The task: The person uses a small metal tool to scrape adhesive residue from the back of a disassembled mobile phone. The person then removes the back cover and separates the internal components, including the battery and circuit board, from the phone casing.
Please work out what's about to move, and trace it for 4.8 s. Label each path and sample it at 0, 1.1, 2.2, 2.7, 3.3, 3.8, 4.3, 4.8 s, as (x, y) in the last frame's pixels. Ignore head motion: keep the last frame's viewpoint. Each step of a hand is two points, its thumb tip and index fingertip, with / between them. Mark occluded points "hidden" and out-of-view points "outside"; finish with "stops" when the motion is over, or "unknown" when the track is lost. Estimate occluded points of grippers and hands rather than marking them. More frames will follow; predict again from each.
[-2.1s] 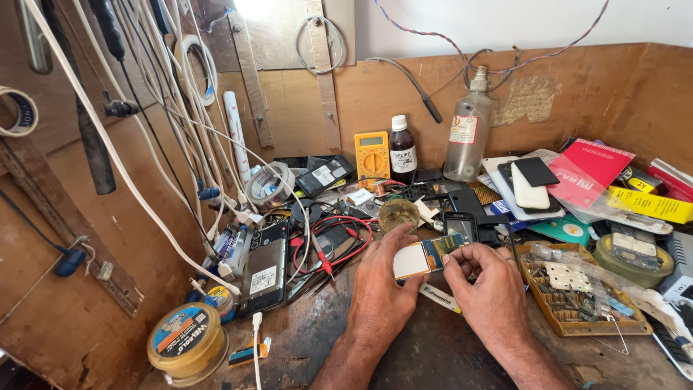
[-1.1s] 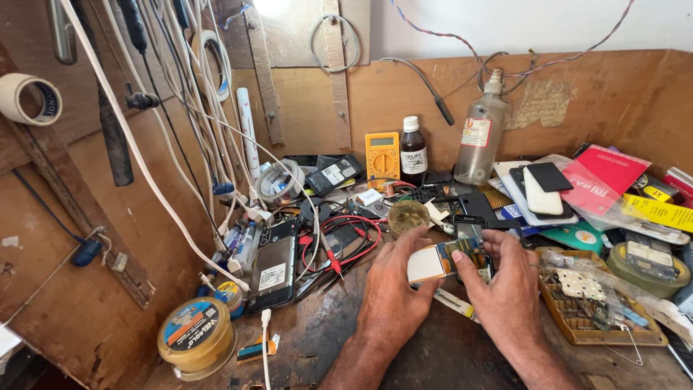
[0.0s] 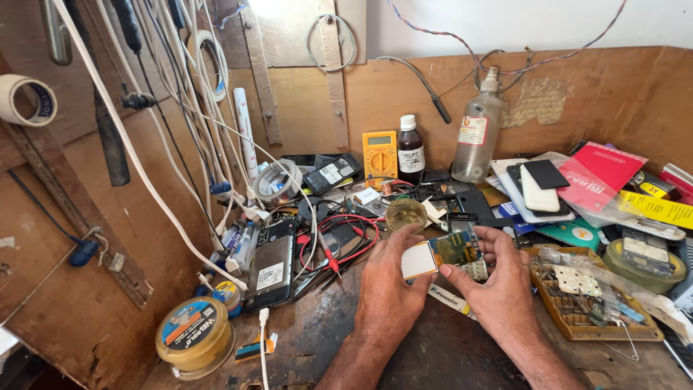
left hand: (432, 274)/(416, 226) (439, 279)/(428, 232) (435, 275)/(417, 226) (439, 278)/(425, 229) (447, 280)/(432, 231) (439, 279)/(423, 230) (444, 284)/(434, 234) (439, 278)/(423, 228)
right hand: (444, 271)/(477, 233) (450, 252)/(488, 238) (454, 261)/(471, 236) (458, 256)/(465, 245) (457, 254)/(469, 247) (454, 261)/(465, 243) (457, 252)/(470, 247) (455, 258)/(463, 244)

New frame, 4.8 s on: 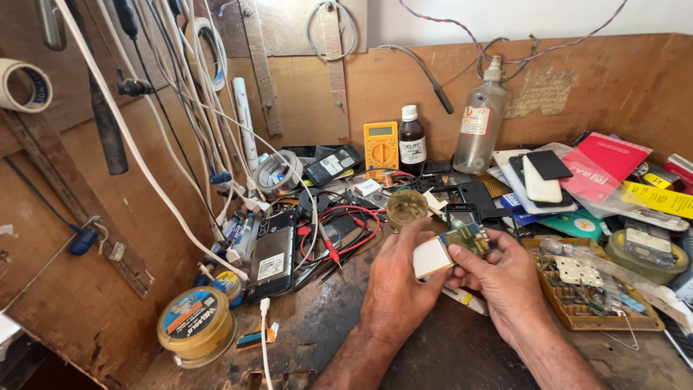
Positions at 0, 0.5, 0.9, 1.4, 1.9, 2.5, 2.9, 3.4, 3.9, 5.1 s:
phone circuit board with attached LCD screen: (450, 250) (451, 248) (464, 242) (457, 244) (445, 251) (444, 247) (443, 247) (442, 246) (436, 263) (445, 253)
left hand: (442, 269)/(425, 219) (440, 271)/(426, 221) (436, 268)/(419, 227) (444, 263)/(428, 219) (444, 263)/(433, 217) (444, 262)/(434, 232) (437, 264)/(432, 236) (440, 253)/(420, 223) (431, 252)/(428, 249) (414, 231)/(413, 232)
right hand: (458, 249)/(466, 235) (458, 251)/(469, 233) (478, 244)/(495, 230) (465, 252)/(479, 231) (456, 258)/(463, 234) (450, 261)/(450, 235) (452, 262)/(448, 233) (460, 247)/(458, 229) (461, 242)/(461, 225) (432, 271)/(449, 241)

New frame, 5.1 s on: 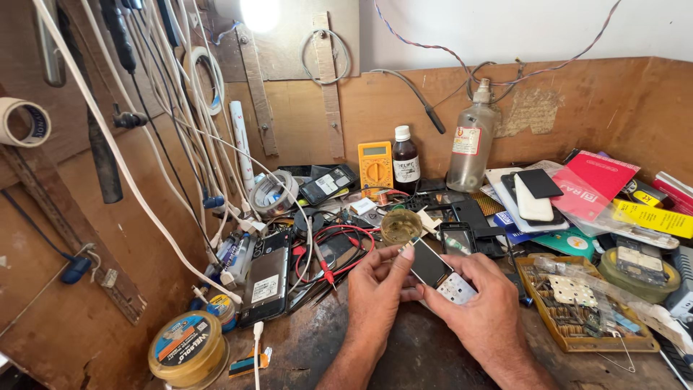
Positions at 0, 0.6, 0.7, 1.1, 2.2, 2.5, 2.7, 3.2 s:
phone circuit board with attached LCD screen: (440, 273) (433, 275) (432, 275) (432, 275) (434, 271) (465, 256) (474, 249) (459, 240)
left hand: (408, 252)/(407, 251) (410, 258)/(412, 255) (409, 257)/(411, 254) (412, 258)/(412, 247) (423, 268)/(417, 232) (414, 248)/(402, 235) (423, 255)/(408, 241) (424, 263)/(412, 248)
right hand: (426, 291)/(443, 261) (424, 295)/(437, 264) (423, 295)/(436, 262) (430, 281)/(437, 271) (423, 293)/(435, 264) (452, 271)/(477, 256) (458, 259)/(490, 251) (439, 252)/(479, 247)

